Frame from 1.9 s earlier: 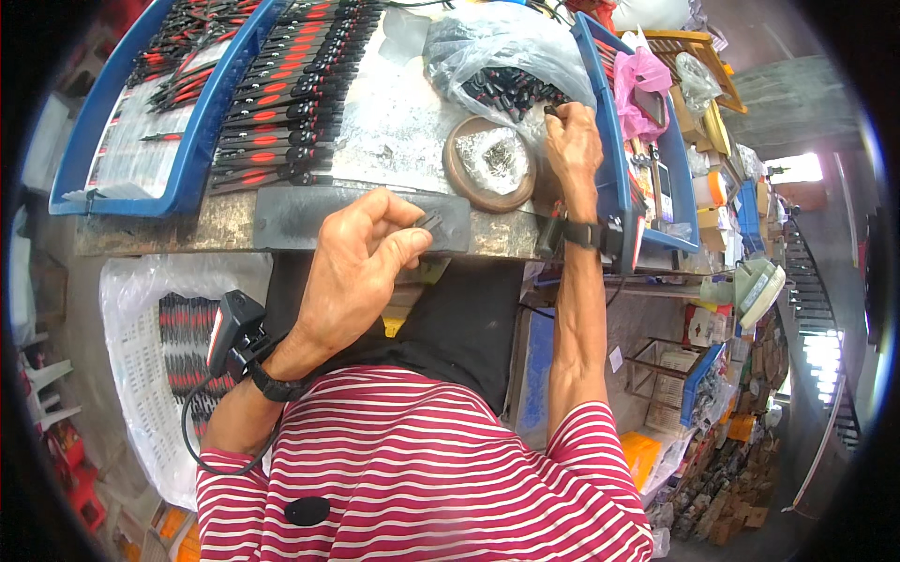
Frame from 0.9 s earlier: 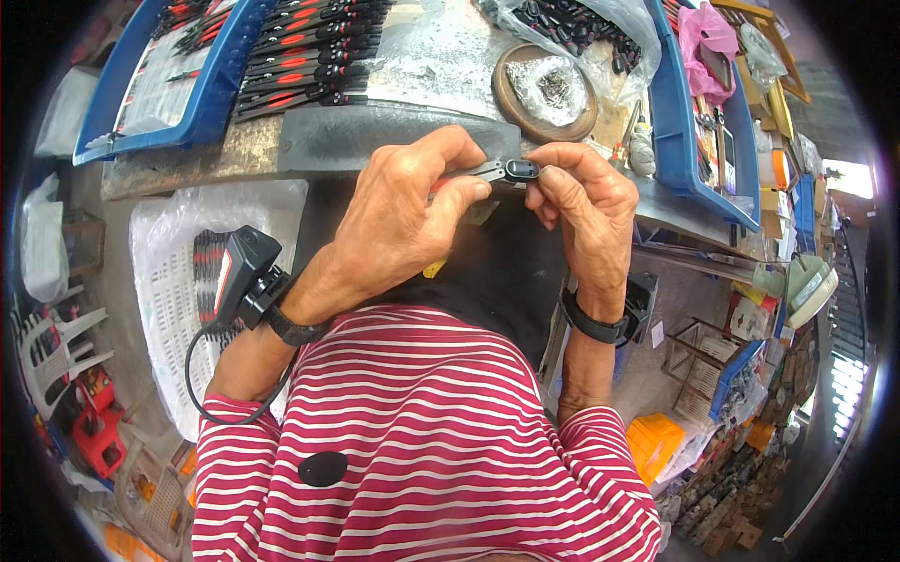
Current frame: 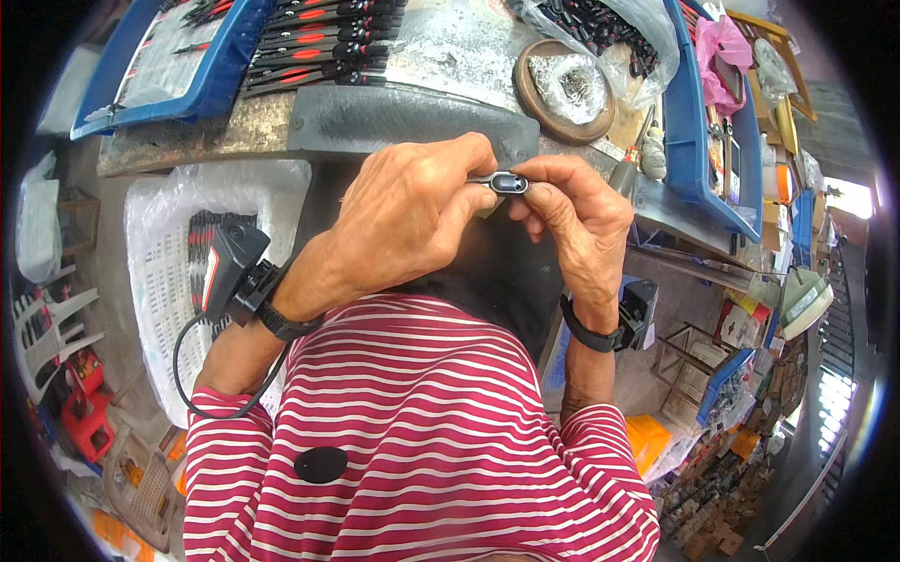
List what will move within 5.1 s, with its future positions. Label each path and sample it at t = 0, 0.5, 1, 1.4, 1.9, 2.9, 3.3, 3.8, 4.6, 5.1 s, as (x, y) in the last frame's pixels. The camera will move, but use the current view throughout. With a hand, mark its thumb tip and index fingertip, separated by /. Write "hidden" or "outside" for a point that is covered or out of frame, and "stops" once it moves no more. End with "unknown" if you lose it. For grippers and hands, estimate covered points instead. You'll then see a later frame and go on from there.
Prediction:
black and red drawing compass legs: (477, 180) (458, 223) hidden hidden hidden hidden hidden hidden (476, 109) (495, 104)
black plastic compass head cap: (508, 183) (482, 224) (482, 240) (484, 248) (478, 213) (497, 228) (492, 210) (513, 162) (494, 104) (509, 97)
left hand: (473, 194)/(475, 173) (458, 236)/(465, 212) (466, 254)/(457, 231) (469, 258)/(464, 234) (458, 230)/(457, 202) (461, 242)/(474, 215) (476, 217)/(471, 199) (491, 172)/(499, 149) (477, 121)/(481, 102) (500, 113)/(498, 101)
right hand: (530, 183)/(519, 169) (491, 234)/(492, 216) (486, 244)/(488, 234) (483, 255)/(491, 245) (482, 227)/(486, 206) (497, 237)/(498, 218) (500, 220)/(497, 201) (537, 162)/(528, 151) (577, 93)/(579, 94) (588, 91)/(586, 95)

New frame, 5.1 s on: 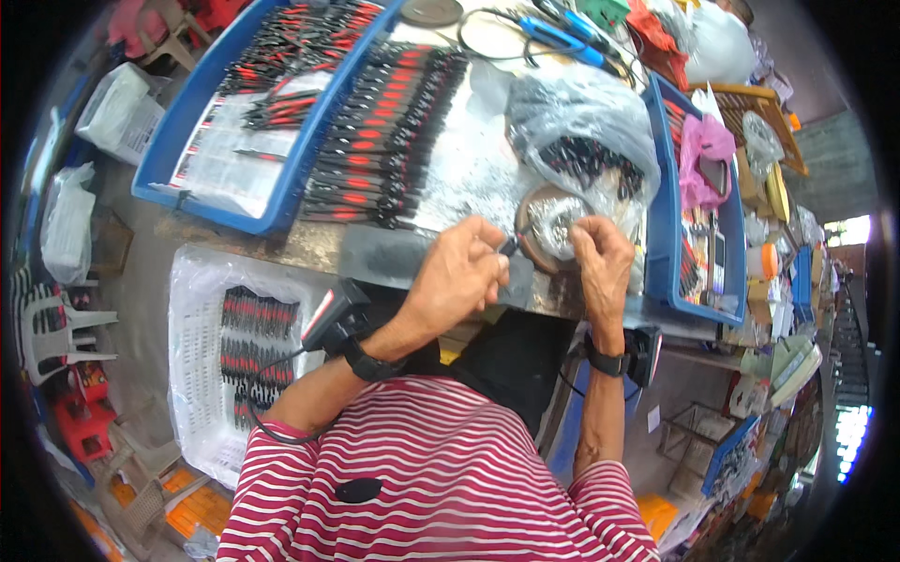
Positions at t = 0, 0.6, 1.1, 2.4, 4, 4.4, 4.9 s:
black and red drawing compass legs: (498, 251) (513, 240) (510, 244) (498, 245) (526, 239) (516, 241) (510, 246)
black plastic compass head cap: (509, 246) (527, 231) (527, 235) (511, 239) (536, 234) (526, 238) (521, 240)
left hand: (501, 260)/(501, 247) (522, 247)/(516, 232) (515, 250)/(514, 235) (510, 251)/(504, 238) (539, 243)/(534, 233) (521, 247)/(522, 239) (511, 250)/(510, 238)
right hand: (576, 228)/(575, 229) (543, 242)/(555, 226) (537, 244)/(553, 227) (561, 229)/(562, 228) (560, 244)/(560, 243) (548, 244)/(553, 221) (542, 246)/(542, 215)

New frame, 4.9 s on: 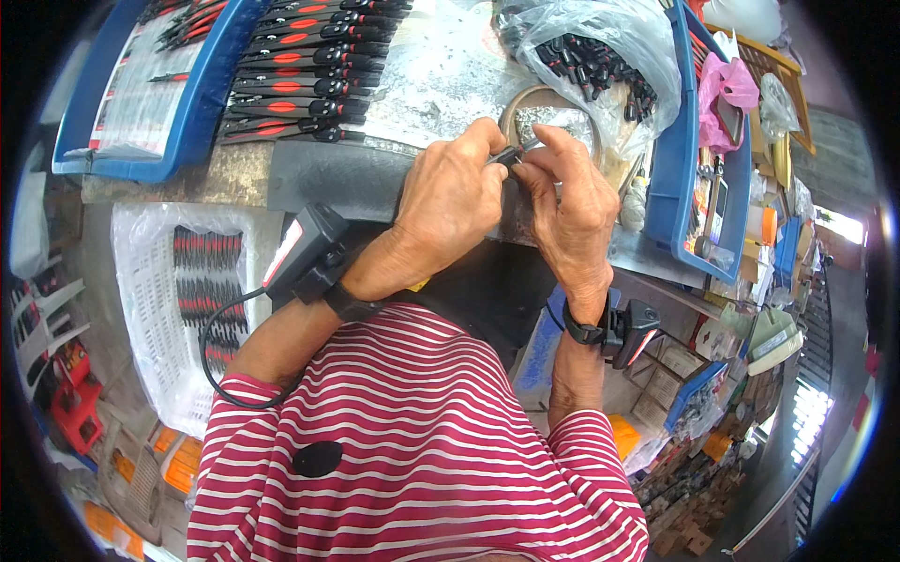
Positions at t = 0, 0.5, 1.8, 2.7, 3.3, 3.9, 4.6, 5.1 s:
black and red drawing compass legs: (491, 162) hidden hidden (485, 230) (479, 234) (478, 241) (478, 236) (472, 233)
black plastic compass head cap: (506, 156) (513, 161) (521, 168) (530, 207) (522, 213) (523, 215) (521, 214) (513, 209)
left hand: (491, 167)/(491, 152) (494, 175)/(497, 158) (523, 180)/(509, 179) (525, 196)/(510, 213) (513, 199)/(509, 213) (511, 204)/(507, 213) (516, 199)/(504, 211) (505, 195)/(497, 208)
right hand: (533, 165)/(538, 128) (531, 168)/(539, 125) (529, 166)/(518, 160) (545, 186)/(528, 196) (539, 191)/(524, 197) (546, 198)/(525, 200) (540, 195)/(520, 204) (530, 187)/(515, 200)

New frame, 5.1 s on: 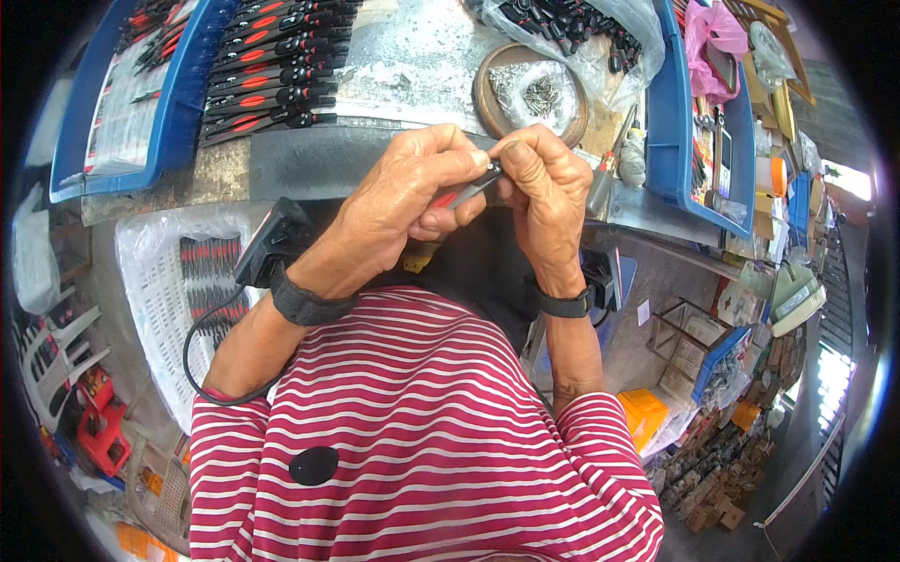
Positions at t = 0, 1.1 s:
left hand: (482, 153)/(478, 169) (492, 160)/(482, 187)

